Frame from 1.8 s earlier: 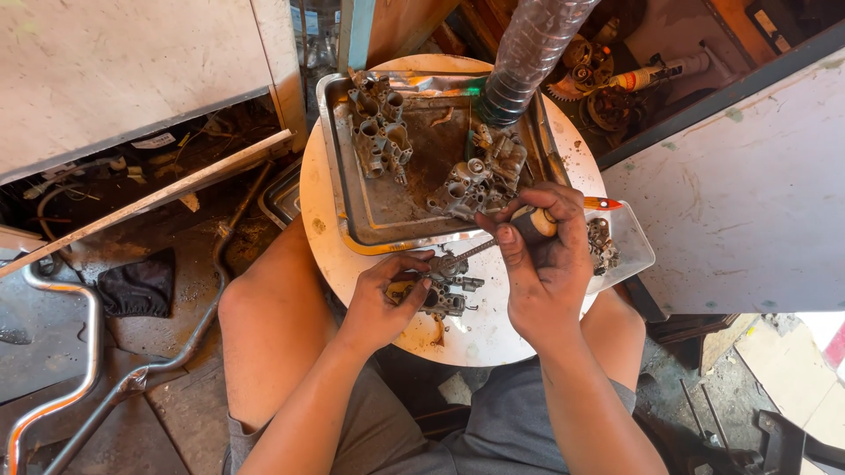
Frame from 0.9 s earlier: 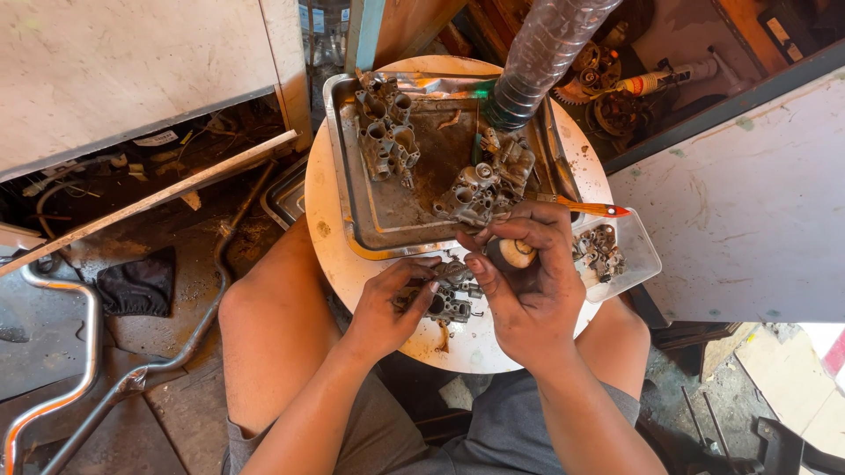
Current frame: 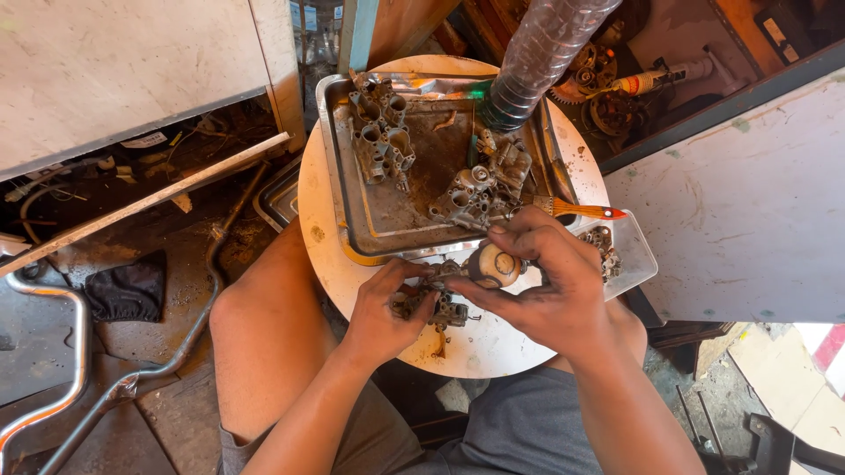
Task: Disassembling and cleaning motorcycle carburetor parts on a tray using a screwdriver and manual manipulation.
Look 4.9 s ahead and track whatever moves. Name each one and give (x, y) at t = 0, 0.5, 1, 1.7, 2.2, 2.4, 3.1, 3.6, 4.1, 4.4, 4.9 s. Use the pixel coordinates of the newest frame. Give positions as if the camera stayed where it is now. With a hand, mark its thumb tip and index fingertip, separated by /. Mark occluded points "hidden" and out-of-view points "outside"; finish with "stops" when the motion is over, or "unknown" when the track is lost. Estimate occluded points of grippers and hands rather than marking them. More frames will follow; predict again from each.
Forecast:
screwdriver with cream and black handle: (486, 267) (488, 274) (485, 261) (477, 263) (479, 269) (481, 254) (485, 254) (503, 258) (498, 261) (526, 253) (502, 225)
dirty metal carburetor body: (433, 300) (437, 301) (437, 301) (436, 302) (435, 302) (436, 301) (442, 305) (451, 297) (448, 301) (449, 301) (441, 300)
left hand: (432, 294)/(431, 272) (442, 297)/(435, 277) (444, 298)/(433, 277) (446, 299)/(434, 278) (445, 298)/(434, 279) (446, 299)/(435, 278) (454, 306)/(441, 280) (462, 311)/(448, 269) (461, 313)/(445, 271) (474, 333)/(453, 273) (467, 323)/(443, 273)
right hand: (453, 288)/(506, 254) (486, 299)/(480, 250) (481, 297)/(496, 262) (479, 293)/(493, 262) (504, 290)/(526, 289) (486, 281)/(503, 259) (496, 284)/(521, 274) (503, 280)/(490, 255) (471, 277)/(521, 258) (487, 292)/(496, 285) (478, 181)/(459, 224)

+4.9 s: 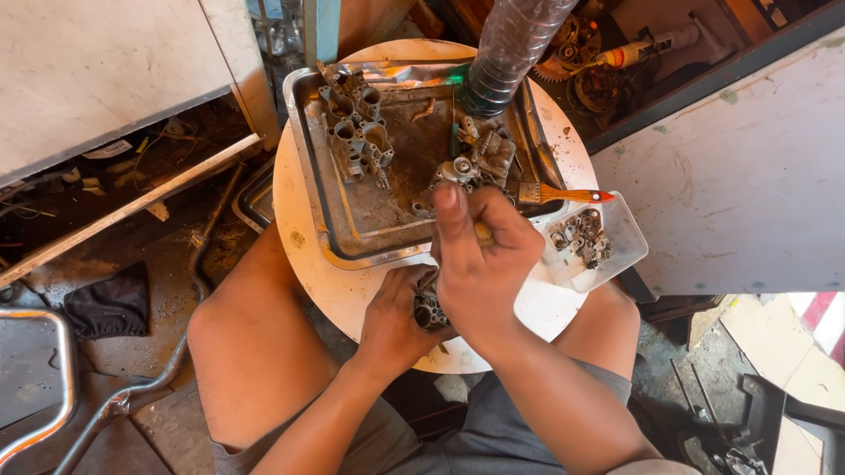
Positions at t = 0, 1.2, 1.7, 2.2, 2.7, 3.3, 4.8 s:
screwdriver with cream and black handle: (481, 235) (488, 297) (529, 330) (537, 345) (534, 351) (529, 374) (522, 377)
dirty metal carburetor body: (429, 302) (427, 309) (440, 346) (453, 356) (443, 352) (440, 373) (394, 355)
left hand: (457, 323)/(429, 274) (452, 334)/(429, 273) (414, 329)/(452, 328) (423, 348)/(455, 309) (408, 336)/(461, 310) (409, 352)/(468, 341) (394, 298)/(434, 291)
right hand: (452, 190)/(436, 235) (454, 296)/(453, 277) (494, 336)/(486, 315) (492, 350)/(494, 330) (487, 358)/(486, 331) (485, 391)/(492, 351) (483, 385)/(480, 342)

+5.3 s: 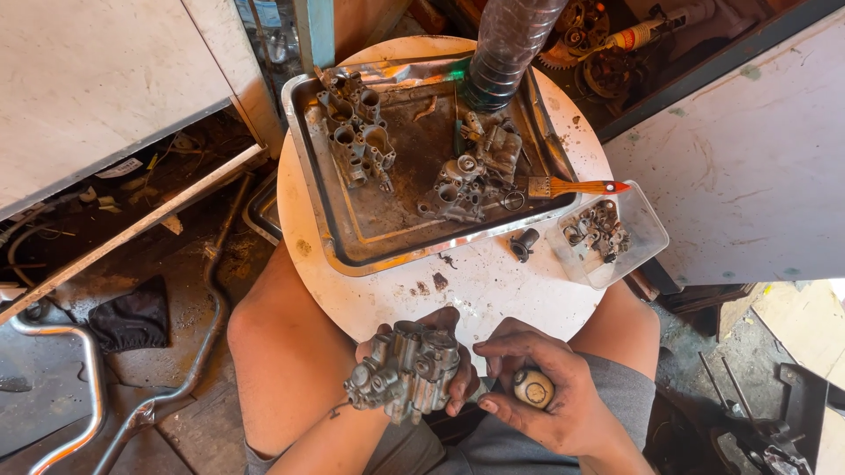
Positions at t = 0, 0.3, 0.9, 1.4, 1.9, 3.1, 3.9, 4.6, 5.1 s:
screwdriver with cream and black handle: (524, 387) (536, 360) (606, 286) (554, 276) (526, 281) (504, 290) (518, 277) (514, 284) (516, 296)
dirty metal carburetor body: (405, 371) (443, 356) (461, 311) (458, 308) (454, 309) (451, 318) (460, 306) (441, 309) (440, 308)
left hand: (389, 349)/(440, 331) (426, 365)/(424, 322) (480, 335)/(453, 284) (430, 310)/(433, 281) (438, 314)/(436, 304) (442, 309)/(448, 300) (480, 316)/(466, 274) (463, 313)/(439, 278) (473, 308)/(443, 283)
right hand: (483, 397)/(477, 352) (497, 360)/(495, 318) (649, 294)/(659, 251) (577, 281)/(587, 241) (541, 290)/(552, 250) (511, 311)/(485, 299) (506, 309)/(517, 264) (501, 300)/(489, 304) (499, 305)/(489, 308)

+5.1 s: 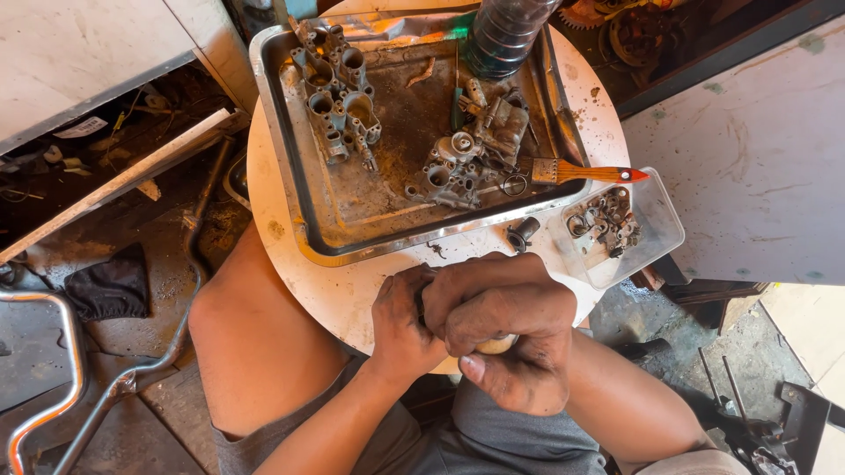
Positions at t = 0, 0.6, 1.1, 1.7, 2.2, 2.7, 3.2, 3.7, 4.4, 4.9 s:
screwdriver with cream and black handle: (494, 344) (457, 338) (501, 320) (507, 277) (510, 268) (499, 282) (572, 290) (516, 268) (499, 279) (515, 281)
dirty metal carburetor body: (422, 306) (434, 308) (444, 309) (436, 312) (443, 310) (443, 324) (442, 338) (431, 340) (425, 331) (425, 318)
left hand: (460, 309)/(428, 279) (451, 310)/(446, 286) (443, 317)/(440, 287) (447, 298)/(422, 275) (447, 307)/(424, 277) (450, 329)/(428, 289) (450, 344)/(427, 306) (411, 323)/(422, 297) (402, 317)/(414, 297) (412, 309)/(423, 298)
right hand: (469, 360)/(461, 352) (457, 379)/(392, 373) (446, 340)/(476, 303) (478, 306)/(480, 275) (496, 292)/(514, 249) (468, 322)/(494, 236) (495, 316)/(490, 294) (457, 304)/(458, 288) (446, 302)/(444, 294) (450, 297)/(451, 288)

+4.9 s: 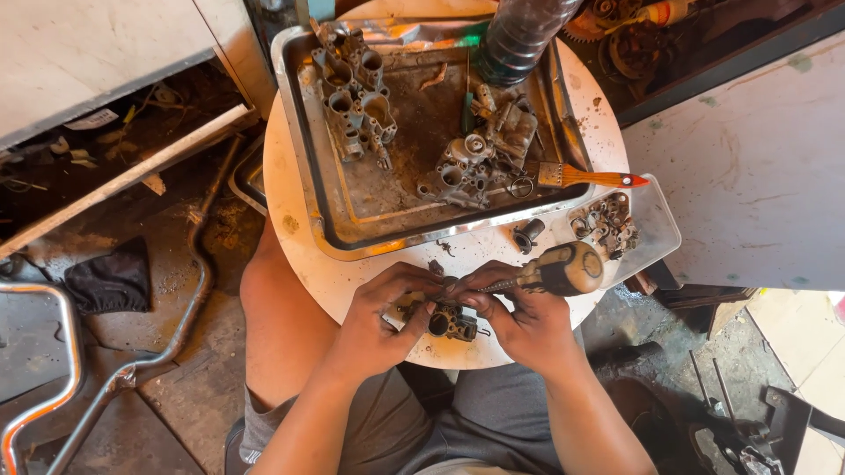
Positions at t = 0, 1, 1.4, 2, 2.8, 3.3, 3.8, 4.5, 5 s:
screwdriver with cream and black handle: (533, 277) (505, 299) (533, 322) hidden hidden hidden hidden (499, 311) (527, 284)
dirty metal carburetor body: (445, 311) (446, 318) (446, 324) (437, 331) (439, 326) (429, 323) (454, 333) (453, 324) (447, 318)
left hand: (433, 304)/(444, 292) (442, 299)/(437, 307) (440, 303)/(436, 314) (475, 332)/(451, 285) (469, 334)/(448, 283) (453, 323)/(447, 288) (443, 312)/(459, 289) (444, 315)/(456, 284) (439, 315)/(442, 301)
right hand: (471, 292)/(472, 283) (445, 331)/(447, 298) (555, 392)/(516, 375) (488, 341)/(496, 390) (482, 343)/(503, 382) (472, 370)/(496, 400) (481, 336)/(503, 387) (484, 343)/(496, 276) (514, 303)/(571, 238)

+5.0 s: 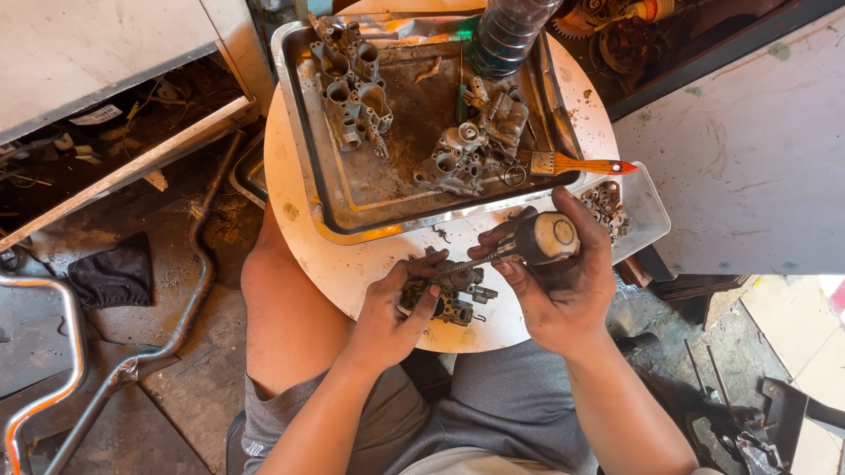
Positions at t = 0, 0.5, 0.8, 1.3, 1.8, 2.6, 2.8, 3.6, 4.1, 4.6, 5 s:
screwdriver with cream and black handle: (518, 247) (513, 263) (478, 281) (494, 302) (511, 300) (491, 296) (505, 280) (514, 264) (517, 281) (513, 276) (513, 274)
left hand: (436, 290)/(439, 278) (436, 289)/(439, 278) (436, 289)/(441, 280) (438, 289)/(438, 281) (469, 318)/(442, 258) (474, 326)/(444, 258) stops
right hand: (506, 266)/(557, 201) (503, 279)/(527, 214) (469, 311)/(484, 261) (496, 311)/(497, 307) (500, 365)/(517, 280) (528, 315)/(494, 297) (492, 316)/(512, 274) (529, 290)/(558, 276) (526, 348)/(554, 282) (548, 303)/(557, 275) (536, 316)/(554, 274)

